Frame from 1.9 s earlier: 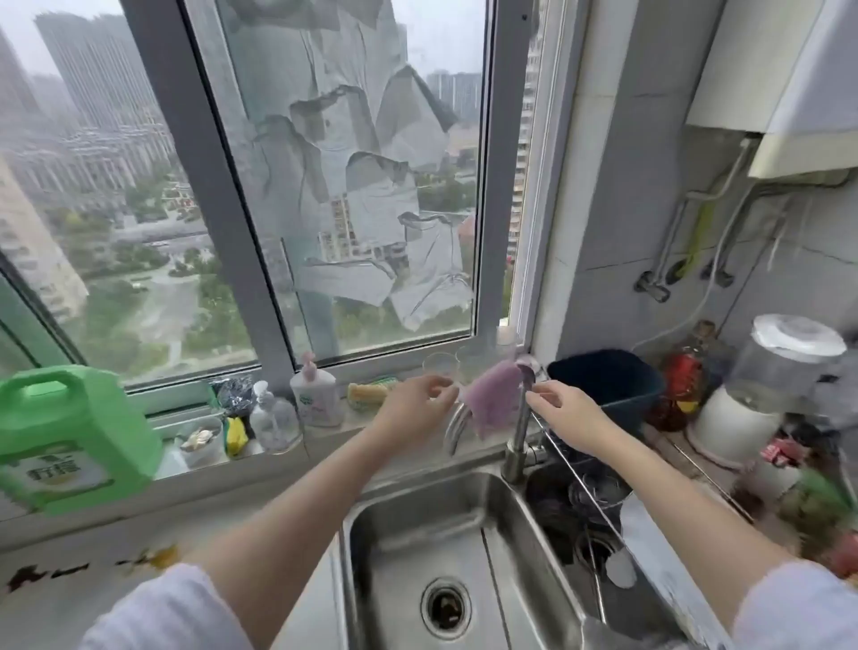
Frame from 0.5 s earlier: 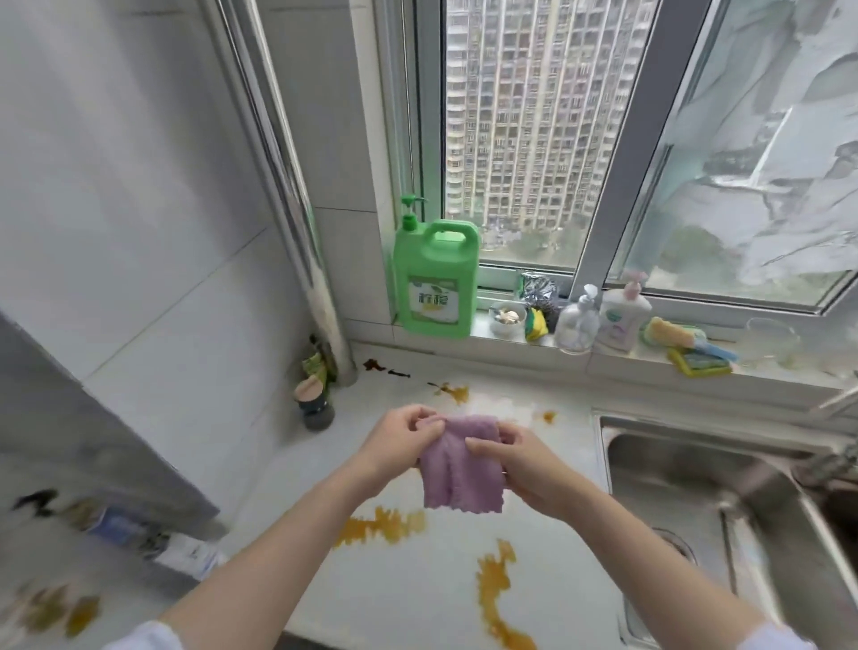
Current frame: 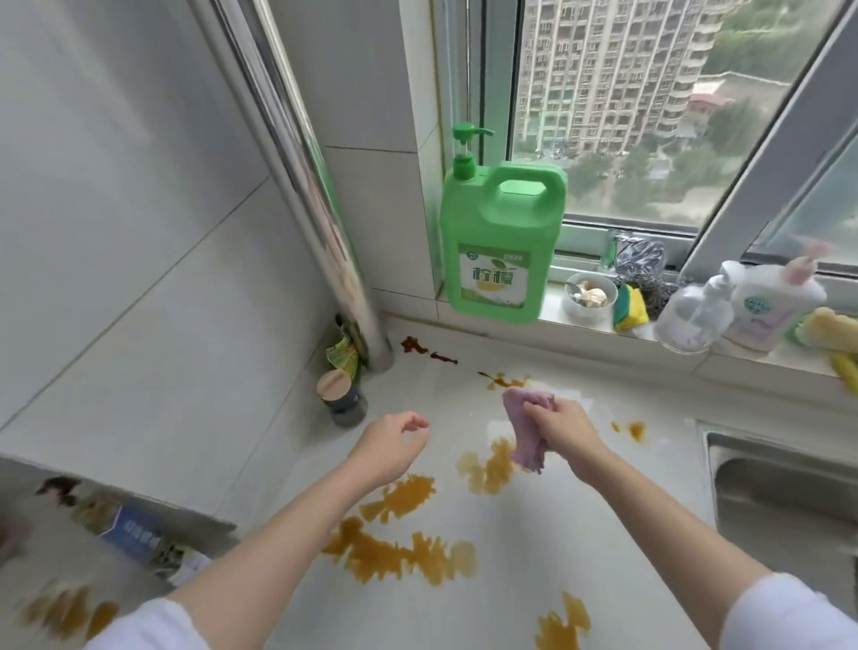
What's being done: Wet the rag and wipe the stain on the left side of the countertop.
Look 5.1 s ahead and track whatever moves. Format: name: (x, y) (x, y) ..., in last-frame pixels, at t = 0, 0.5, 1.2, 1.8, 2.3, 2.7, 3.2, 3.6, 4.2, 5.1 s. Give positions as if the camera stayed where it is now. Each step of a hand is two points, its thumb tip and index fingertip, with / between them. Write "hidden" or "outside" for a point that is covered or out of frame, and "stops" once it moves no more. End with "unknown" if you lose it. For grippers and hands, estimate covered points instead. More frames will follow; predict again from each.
pink cleaning rag: (527, 426) (451, 368) (397, 335) (412, 338) (450, 349) (508, 364) (493, 371) (537, 381) (459, 402) (532, 440)
left hand: (428, 426)/(431, 421) (416, 418)/(421, 382) (401, 419)/(422, 387) (401, 417)/(421, 386) (405, 421)/(420, 384) (406, 424)/(421, 386) (410, 421)/(422, 386) (410, 424)/(422, 387) (409, 425)/(422, 387) (486, 410)/(498, 387)
right hand: (531, 411)/(526, 427) (447, 374)/(444, 368) (399, 342)/(387, 338) (421, 355)/(410, 347) (442, 365)/(438, 351) (492, 385)/(494, 367) (475, 392)/(469, 375) (513, 402)/(509, 379) (465, 419)/(447, 417) (531, 466)/(510, 448)

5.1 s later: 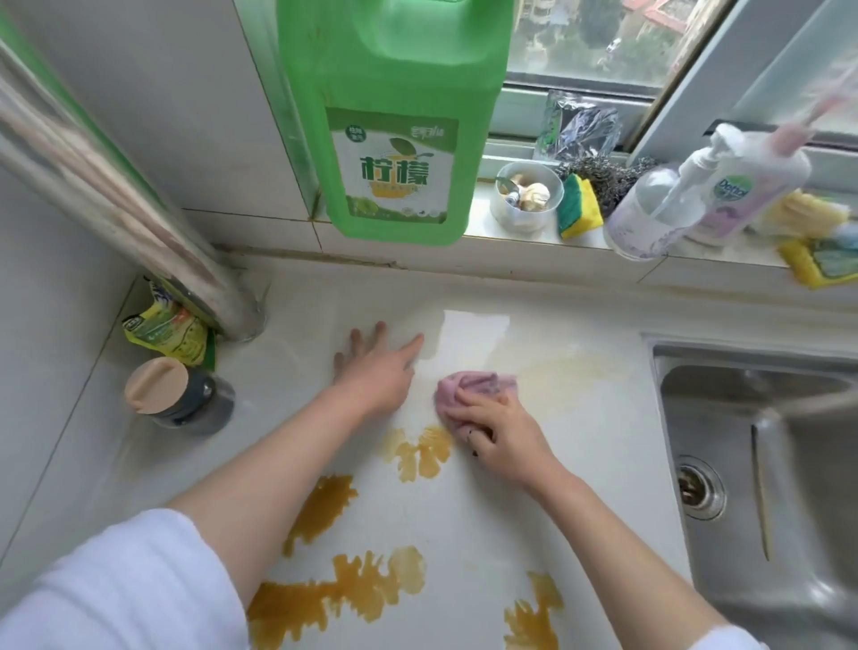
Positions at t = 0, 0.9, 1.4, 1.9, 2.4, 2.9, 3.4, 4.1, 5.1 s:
pink cleaning rag: (472, 397) (549, 327) (513, 341) (506, 313) (409, 338) (347, 337) (310, 372) (290, 354) (310, 347)
small dark jar with tan lid: (178, 395) (178, 395) (178, 395) (178, 395) (178, 395) (178, 395) (178, 395) (166, 433) (154, 452)
left hand: (408, 368)/(420, 334) (413, 377)/(424, 334) (413, 376)/(424, 332) (413, 380)/(423, 334) (314, 414)/(312, 366) (273, 438)/(294, 382) (202, 453)/(218, 443) (157, 453)/(131, 404) (138, 472)/(119, 420)
right hand: (475, 432)/(446, 413) (534, 353)/(512, 343) (503, 379)/(480, 354) (484, 344)/(473, 330) (395, 372)/(380, 354) (341, 373)/(324, 358) (309, 418)/(286, 407) (291, 378)/(272, 371) (319, 373)/(294, 363)

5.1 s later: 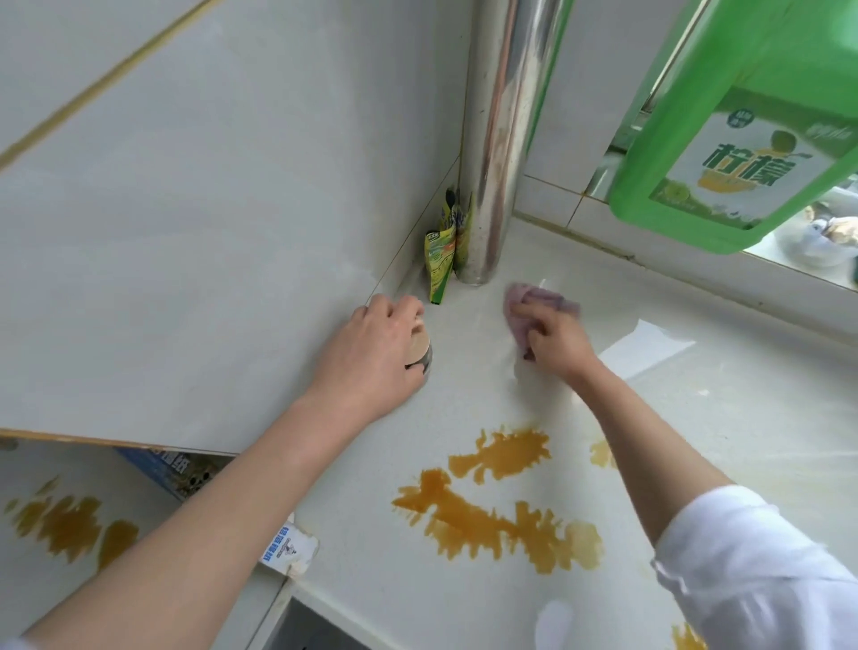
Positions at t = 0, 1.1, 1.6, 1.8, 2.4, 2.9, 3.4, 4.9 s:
pink cleaning rag: (536, 310) (479, 378) (444, 412) (379, 491) (455, 442) (528, 502) (537, 480) (508, 459)
small dark jar with tan lid: (417, 350) (433, 303) stops
left hand: (422, 360)/(418, 313) (372, 412)/(404, 371) (372, 403)/(399, 373) (368, 401)/(398, 371) (368, 414)/(402, 375) (401, 433)/(401, 375) (392, 421)/(400, 375) (388, 404)/(388, 383)
right hand: (538, 335)/(513, 319) (469, 418)/(454, 379) (430, 458)/(417, 410) (390, 524)/(371, 518) (454, 479)/(432, 443) (519, 528)/(503, 489) (503, 501)/(502, 464) (487, 478)/(482, 458)

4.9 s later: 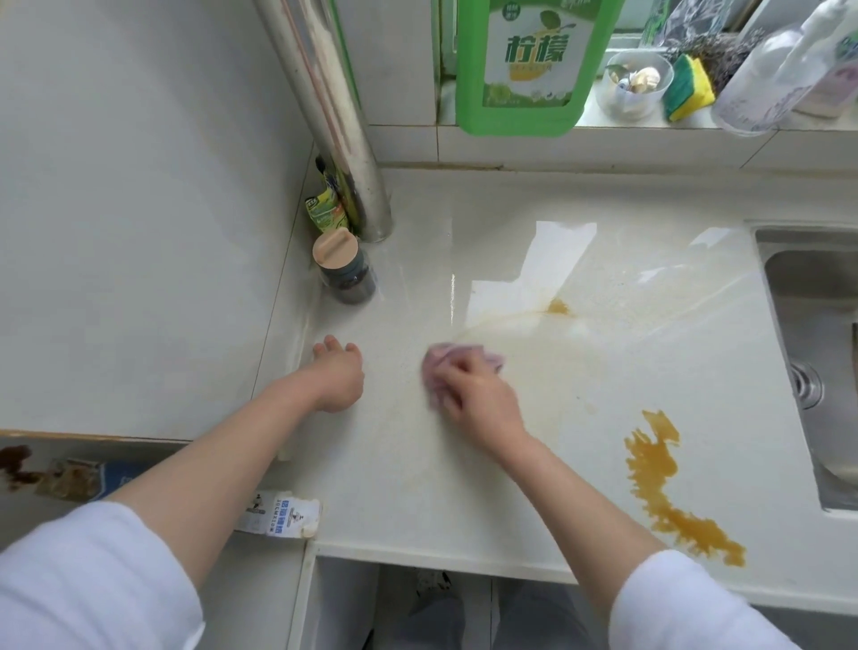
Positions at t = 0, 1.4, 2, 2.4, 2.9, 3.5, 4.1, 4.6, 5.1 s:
pink cleaning rag: (454, 369) (465, 298) (441, 443) (488, 430) (618, 469) (673, 493) (809, 497) (785, 438) (744, 365)
left hand: (338, 367)/(334, 352) (372, 346)/(409, 312) (398, 347)/(400, 311) (418, 359)/(404, 316) (562, 449)/(569, 394) (537, 430)/(565, 396) (545, 432)/(561, 390) (547, 421)/(559, 387) (552, 354)/(554, 312)
right hand: (442, 391)/(433, 378) (463, 333)/(455, 307) (439, 482)/(430, 480) (475, 455)/(470, 442) (604, 499)/(585, 475) (669, 519)/(649, 516) (803, 515)/(786, 497) (778, 443)/(763, 430) (727, 370)/(720, 357)

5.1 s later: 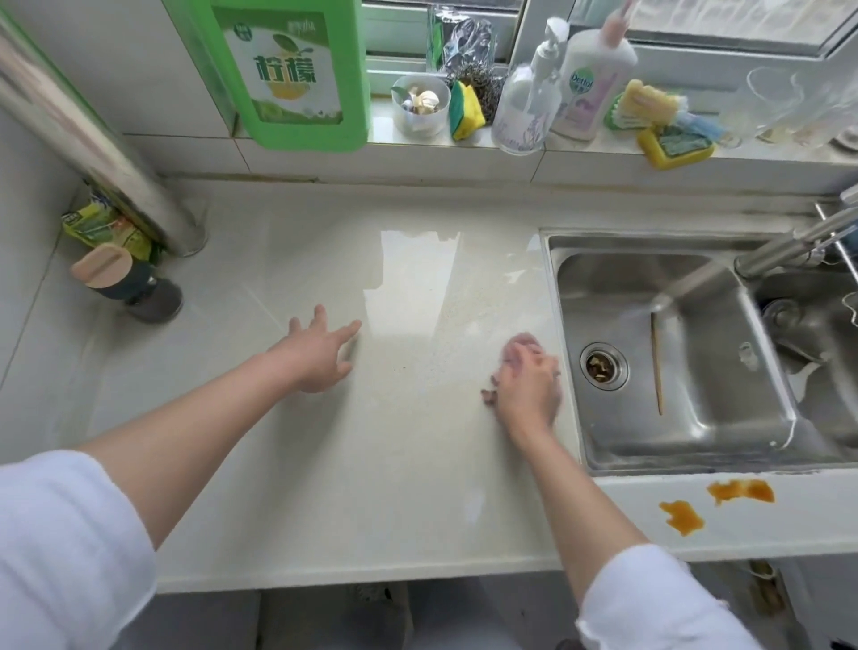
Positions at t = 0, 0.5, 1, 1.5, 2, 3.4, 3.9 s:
pink cleaning rag: (517, 358) (469, 314) (414, 321) (445, 321) (439, 369) (582, 496) (640, 493)
left hand: (349, 361)/(357, 319) (345, 345)/(356, 317) (347, 336)/(353, 316) (354, 352)/(358, 323) (352, 351)/(357, 324) (479, 471)/(492, 431) (532, 450)/(526, 410)
right hand: (503, 363)/(501, 352) (452, 329)/(449, 314) (402, 351)/(386, 336) (445, 347)/(429, 335) (425, 394)/(416, 386) (562, 504)/(563, 487) (623, 508)/(619, 477)

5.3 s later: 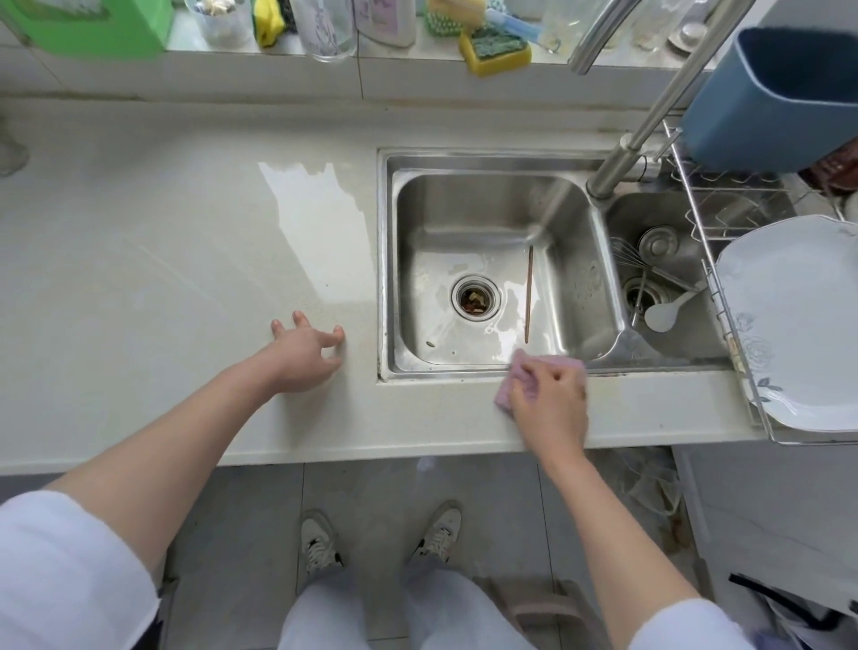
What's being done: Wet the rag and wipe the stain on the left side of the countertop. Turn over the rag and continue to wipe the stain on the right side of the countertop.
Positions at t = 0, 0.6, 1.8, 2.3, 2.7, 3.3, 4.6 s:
pink cleaning rag: (536, 381) (541, 374) (560, 386) (549, 409) (533, 395) (590, 382) (548, 376)
left hand: (335, 349)/(340, 323) (326, 360)/(339, 326) (320, 365)/(341, 328) (321, 365)/(339, 327) (324, 366)/(340, 328) (320, 367)/(340, 327) (323, 359)/(337, 326)
right hand: (515, 388)/(519, 367) (529, 373)/(533, 371) (600, 382)/(587, 373) (610, 406)/(616, 384) (533, 416)/(520, 401) (597, 390)/(583, 375) (542, 387)/(540, 380)

